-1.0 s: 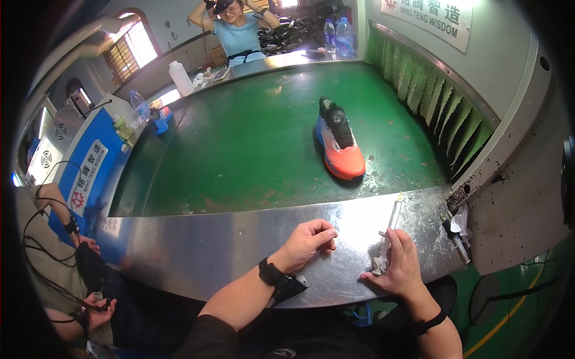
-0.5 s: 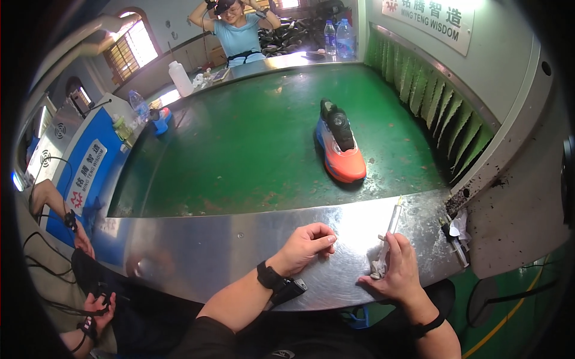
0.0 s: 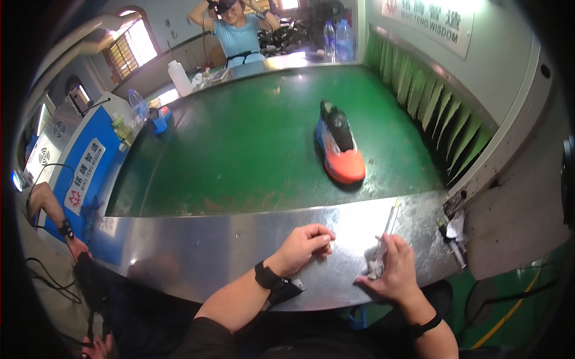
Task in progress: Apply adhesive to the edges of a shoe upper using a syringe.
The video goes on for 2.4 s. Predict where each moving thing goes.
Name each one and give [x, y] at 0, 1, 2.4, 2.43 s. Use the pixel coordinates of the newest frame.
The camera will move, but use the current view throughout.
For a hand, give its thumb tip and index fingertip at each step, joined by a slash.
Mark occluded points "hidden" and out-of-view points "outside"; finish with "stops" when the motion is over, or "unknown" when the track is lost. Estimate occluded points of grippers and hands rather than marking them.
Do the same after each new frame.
left hand: [328, 238]/[332, 239] [327, 237]/[333, 239] [319, 245]/[326, 239] [317, 248]/[324, 239]

